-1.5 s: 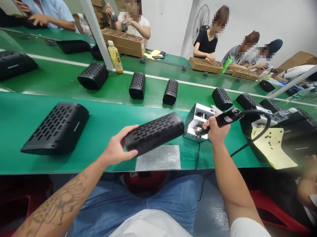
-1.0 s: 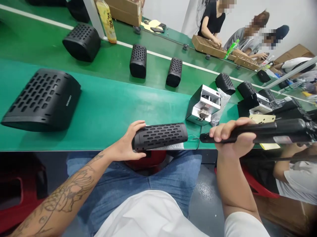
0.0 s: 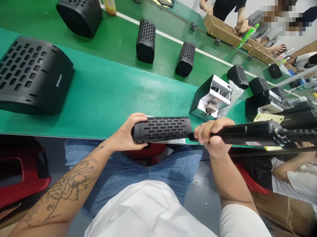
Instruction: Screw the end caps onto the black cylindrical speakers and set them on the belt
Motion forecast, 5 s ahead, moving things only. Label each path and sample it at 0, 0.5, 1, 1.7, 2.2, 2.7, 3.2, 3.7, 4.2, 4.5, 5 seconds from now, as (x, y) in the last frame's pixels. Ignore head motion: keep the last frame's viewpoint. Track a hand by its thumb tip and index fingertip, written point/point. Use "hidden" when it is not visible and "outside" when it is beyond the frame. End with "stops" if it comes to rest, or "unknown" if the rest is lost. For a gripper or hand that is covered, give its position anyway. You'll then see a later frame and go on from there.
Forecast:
black electric screwdriver: (240, 134) (254, 130) (248, 99) (227, 133) (224, 144) (220, 139) (250, 96) (253, 140) (184, 134) (187, 134) (201, 139)
black perforated speaker: (162, 130) (164, 129) (168, 129) (169, 130) (170, 130) (170, 129) (169, 129) (170, 128) (166, 129) (165, 129) (163, 126)
left hand: (146, 143)/(148, 120) (147, 141)/(150, 118) (151, 141)/(153, 117) (154, 142)/(155, 118) (153, 142)/(156, 119) (153, 141)/(155, 118) (153, 140)/(154, 118) (155, 142)/(155, 118) (158, 143)/(157, 119) (157, 142)/(156, 119) (159, 143)/(148, 123)
right hand: (212, 141)/(213, 134) (242, 133)/(228, 126) (236, 90)/(234, 97) (205, 145)/(197, 133) (189, 153)/(192, 142) (180, 156)/(189, 142) (242, 83)/(237, 92) (272, 159)/(224, 126) (151, 157)/(160, 136) (146, 156)/(158, 138) (180, 171)/(171, 141)

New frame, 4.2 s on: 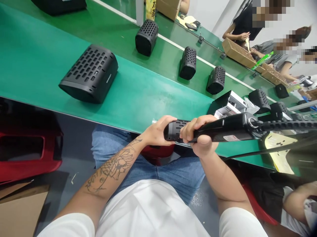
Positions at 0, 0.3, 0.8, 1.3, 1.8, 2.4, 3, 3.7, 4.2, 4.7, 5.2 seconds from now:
black electric screwdriver: (223, 129) (218, 132) (233, 136) (262, 111) (291, 138) (257, 134) (283, 129) (292, 131) (251, 135) (234, 142) (238, 137)
left hand: (173, 143)/(177, 121) (173, 142)/(176, 121) (174, 143)/(170, 123) (181, 162)/(204, 164) (186, 139)/(196, 120) (187, 138)/(197, 121) (186, 139)/(197, 120) (167, 142)/(176, 113) (168, 140)/(173, 117) stops
right hand: (199, 140)/(195, 131) (185, 143)/(187, 134) (221, 154)/(202, 137) (258, 101)/(250, 108) (283, 135)/(261, 127) (236, 134)/(230, 132) (268, 123)/(253, 120) (285, 125)/(268, 120) (228, 135)/(222, 132) (196, 146)/(203, 138) (206, 141)/(211, 137)

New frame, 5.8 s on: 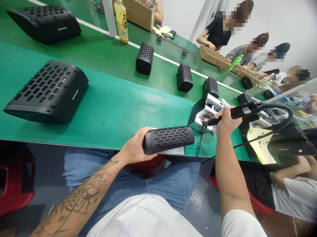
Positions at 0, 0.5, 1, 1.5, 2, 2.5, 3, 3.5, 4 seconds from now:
black electric screwdriver: (235, 113) (231, 148) (184, 150) (183, 150) (263, 136) (234, 137) (256, 132) (238, 117) (253, 153)
black perforated speaker: (168, 140) (167, 140) (163, 141) (164, 141) (172, 82) (189, 76) stops
black perforated speaker: (185, 77) (185, 77) (185, 77) (185, 77) (185, 77) (201, 73) (204, 74) (179, 116) (172, 145)
left hand: (154, 153)/(153, 129) (155, 153)/(154, 128) (158, 153)/(156, 129) (159, 153)/(156, 126) (169, 99)/(155, 84) (192, 89)/(183, 76) (199, 83)/(187, 76) (140, 136)/(140, 110) (145, 152)/(153, 132)
right hand: (230, 102)/(228, 109) (244, 165)/(211, 138) (152, 165)/(164, 149) (148, 169)/(161, 152) (279, 144)/(251, 124) (241, 139)/(224, 133) (256, 130)/(246, 125) (237, 111)/(227, 114) (256, 165)/(228, 142)

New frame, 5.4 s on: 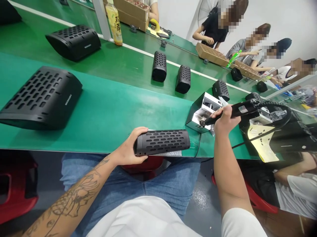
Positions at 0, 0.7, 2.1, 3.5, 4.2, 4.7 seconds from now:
black electric screwdriver: (234, 111) (214, 151) (234, 111) (169, 146) (232, 111) (256, 140)
black perforated speaker: (162, 142) (162, 143) (164, 142) (157, 144) (158, 146) (159, 137)
left hand: (145, 153)/(147, 130) (149, 156)/(150, 131) (150, 153)/(150, 131) (154, 154)/(154, 131) (164, 173)/(180, 174) (168, 149)/(176, 128)
right hand: (227, 101)/(223, 109) (195, 157)/(190, 144) (226, 102)/(223, 109) (134, 160)/(149, 150) (224, 101)/(223, 109) (237, 132)/(232, 131)

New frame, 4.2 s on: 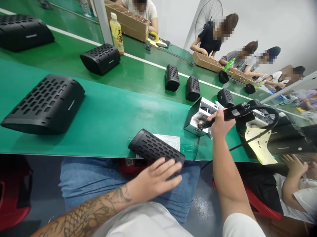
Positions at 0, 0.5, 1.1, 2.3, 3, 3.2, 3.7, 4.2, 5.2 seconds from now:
black electric screwdriver: (228, 115) (248, 141) (216, 143) (229, 118) (229, 116) (227, 118) (224, 115) (236, 147) (234, 128)
black perforated speaker: (157, 149) (158, 140) (158, 141) (162, 142) (162, 143) (162, 142) (163, 142) (159, 143) (159, 143)
black perforated speaker: (172, 78) (172, 78) (172, 78) (172, 78) (172, 78) (172, 78) (172, 78) (172, 78) (183, 83)
left hand: (163, 176)/(179, 177) (168, 152)/(175, 132) (169, 152)/(175, 132) (160, 155)/(168, 131) (155, 154)/(160, 132) (155, 154)/(160, 132) (155, 153)/(158, 132) (173, 100)/(164, 93) (187, 84)/(179, 76)
right hand: (220, 105)/(220, 112) (231, 134)/(227, 132) (193, 144)/(197, 144) (219, 110)/(219, 115) (222, 107)/(221, 114) (218, 110)/(218, 116) (215, 108)/(217, 115) (215, 139)/(219, 140) (217, 130)/(220, 126)

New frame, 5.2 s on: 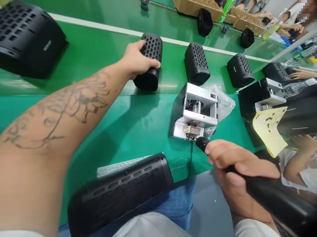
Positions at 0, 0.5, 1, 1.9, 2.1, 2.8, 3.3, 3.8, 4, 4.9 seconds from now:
black electric screwdriver: (263, 188) (250, 123) (251, 194) (277, 148) (301, 181) hidden (248, 130) hidden hidden hidden
black perforated speaker: (121, 194) (121, 194) (121, 194) (128, 187) (124, 201) (124, 201) (124, 201) (129, 189) (134, 186) (133, 189)
black perforated speaker: (149, 61) (106, 93) outside stops
right hand: (220, 175)/(228, 174) (212, 122)/(215, 123) (204, 169)/(216, 163) (252, 130)/(245, 123) (309, 168)/(273, 148) unknown

